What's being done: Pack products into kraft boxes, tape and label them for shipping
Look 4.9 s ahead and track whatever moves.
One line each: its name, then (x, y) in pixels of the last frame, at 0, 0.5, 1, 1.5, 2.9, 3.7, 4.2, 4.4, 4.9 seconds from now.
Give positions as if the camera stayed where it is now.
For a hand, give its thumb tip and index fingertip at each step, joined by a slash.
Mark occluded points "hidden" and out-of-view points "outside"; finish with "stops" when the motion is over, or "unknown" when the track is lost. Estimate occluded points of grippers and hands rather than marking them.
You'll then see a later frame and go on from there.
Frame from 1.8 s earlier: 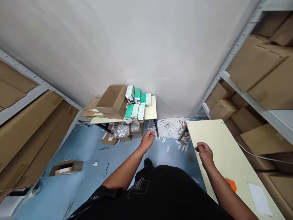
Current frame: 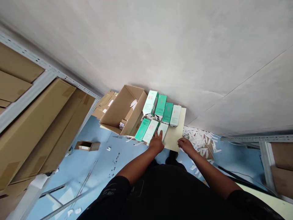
green and white product box: (163, 131) (161, 138) (195, 188) outside outside outside outside stops
left hand: (162, 146)/(161, 131) (152, 149)/(155, 133) (179, 206)/(202, 195) outside outside outside outside outside outside
right hand: (178, 141)/(177, 143) (171, 159)/(171, 160) (219, 218)/(217, 200) outside outside outside outside outside outside

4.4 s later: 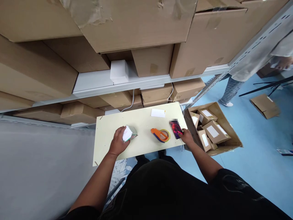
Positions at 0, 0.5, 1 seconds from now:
right hand: (179, 133)/(182, 130) (181, 125)/(182, 130) (182, 128)/(183, 132)

